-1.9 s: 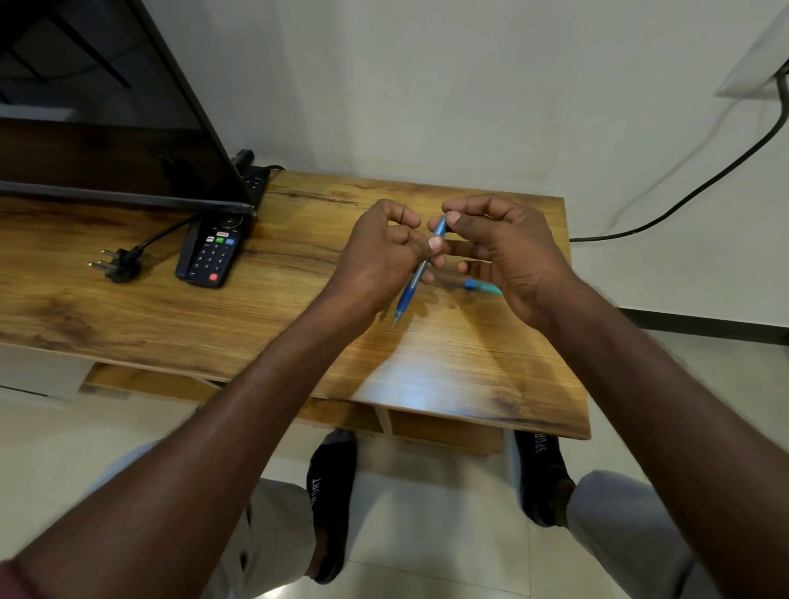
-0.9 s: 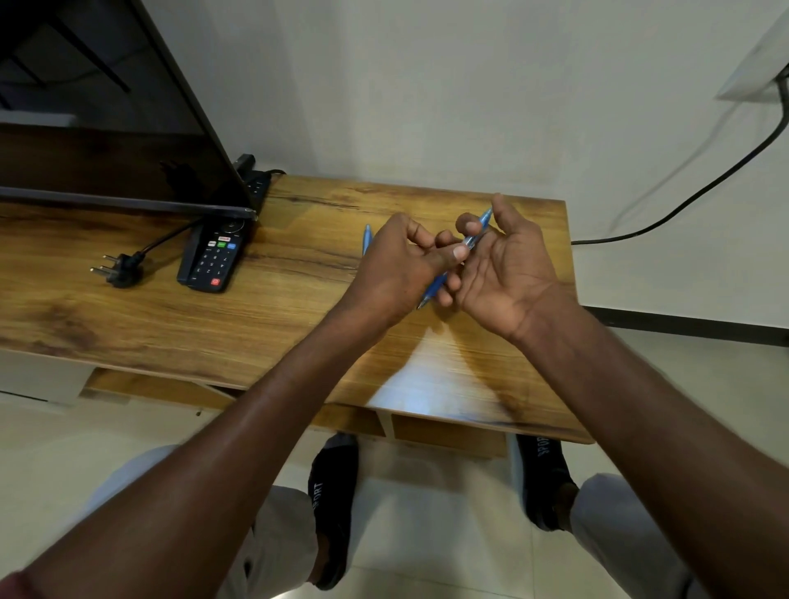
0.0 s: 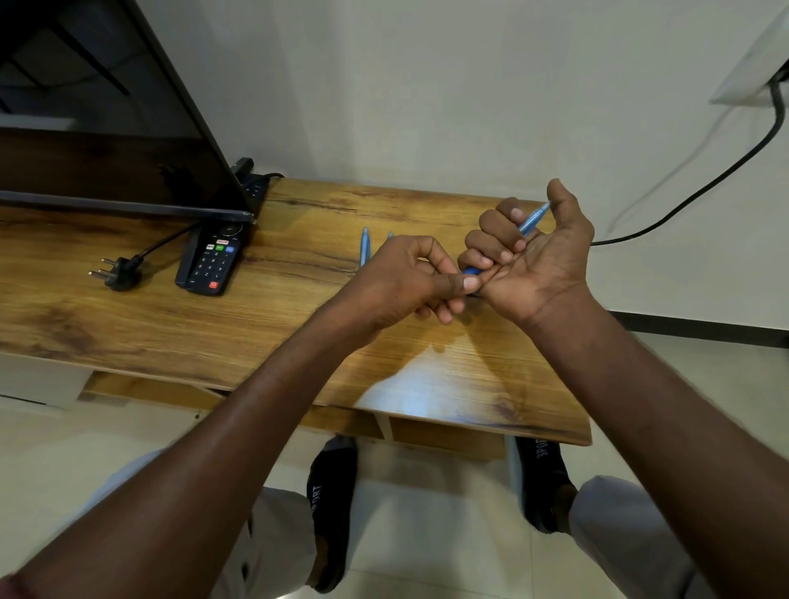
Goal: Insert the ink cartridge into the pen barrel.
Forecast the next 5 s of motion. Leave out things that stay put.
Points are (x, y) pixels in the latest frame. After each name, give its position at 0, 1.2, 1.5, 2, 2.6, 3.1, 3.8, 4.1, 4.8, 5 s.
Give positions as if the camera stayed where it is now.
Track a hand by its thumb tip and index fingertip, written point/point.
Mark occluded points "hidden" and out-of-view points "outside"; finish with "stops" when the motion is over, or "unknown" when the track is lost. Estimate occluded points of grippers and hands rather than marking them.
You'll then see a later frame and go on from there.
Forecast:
left hand: (475, 285)/(452, 280) (451, 247)/(460, 291) (457, 252)/(462, 297) (455, 251)/(461, 298) (456, 250)/(462, 298) (457, 247)/(464, 287) stops
right hand: (542, 189)/(520, 226) (550, 173)/(534, 240) (527, 176)/(524, 237) (526, 179)/(523, 240) (532, 187)/(526, 242) (522, 187)/(521, 240) (528, 187)/(522, 240) (524, 188)/(522, 240) (518, 186)/(521, 240) (523, 175)/(515, 237)

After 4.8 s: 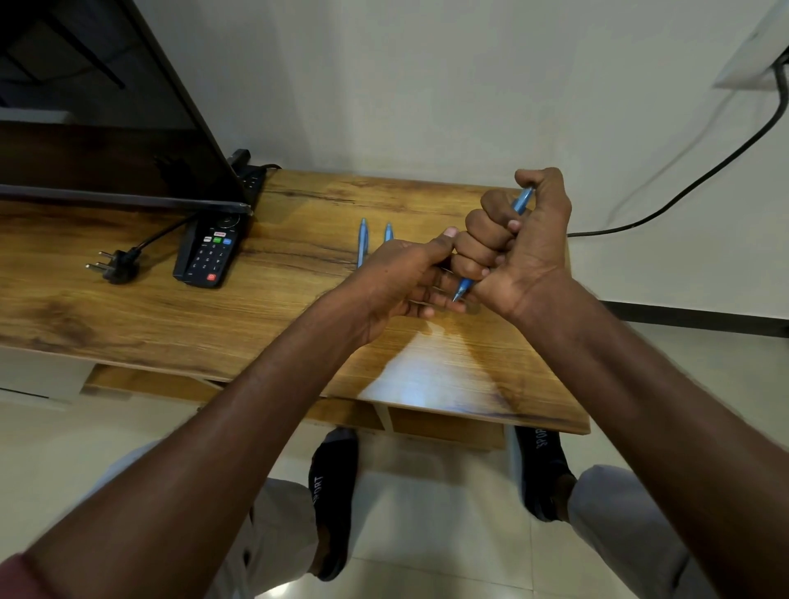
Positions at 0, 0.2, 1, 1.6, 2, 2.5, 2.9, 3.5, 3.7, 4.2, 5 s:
right hand: (516, 174)/(519, 229) (521, 162)/(513, 225) (520, 173)/(515, 229) (513, 163)/(502, 225) stops

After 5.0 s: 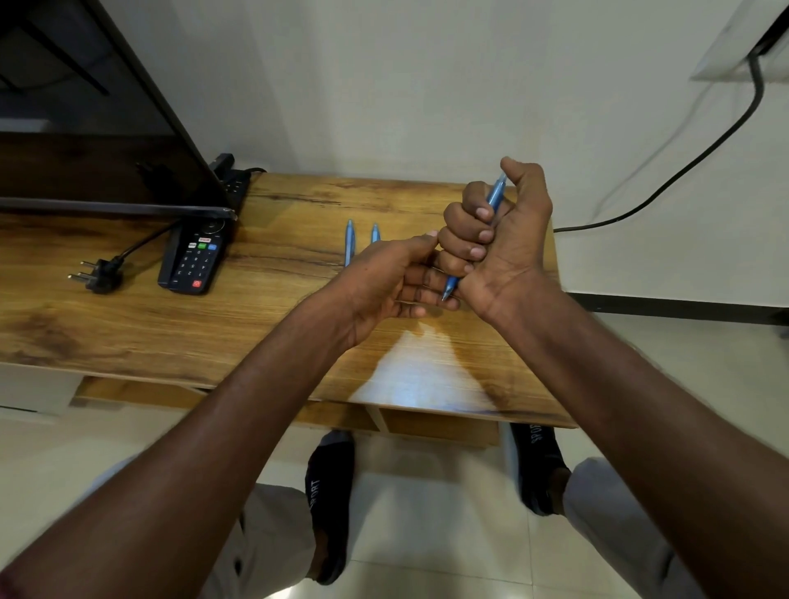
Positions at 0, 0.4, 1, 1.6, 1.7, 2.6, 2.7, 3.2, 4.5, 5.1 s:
blue click pen: (475, 238) (475, 240) (469, 235) (459, 236) (457, 238) (450, 244) (449, 246) (445, 245) (394, 274) hidden
left hand: (437, 233)/(455, 269) (437, 234)/(455, 270) (432, 243)/(453, 264) (427, 242)/(446, 260) (425, 242)/(446, 259) (419, 245)/(441, 258) (419, 246)/(442, 258) (419, 244)/(442, 255) (357, 236)/(363, 259) (414, 257)/(413, 268)
right hand: (501, 168)/(489, 219) (501, 168)/(488, 219) (486, 162)/(481, 221) (466, 165)/(469, 230) (463, 167)/(466, 231) (447, 175)/(453, 240) (444, 177)/(451, 242) (441, 179)/(445, 244) (396, 258)/(402, 237) (486, 283)/(481, 271)

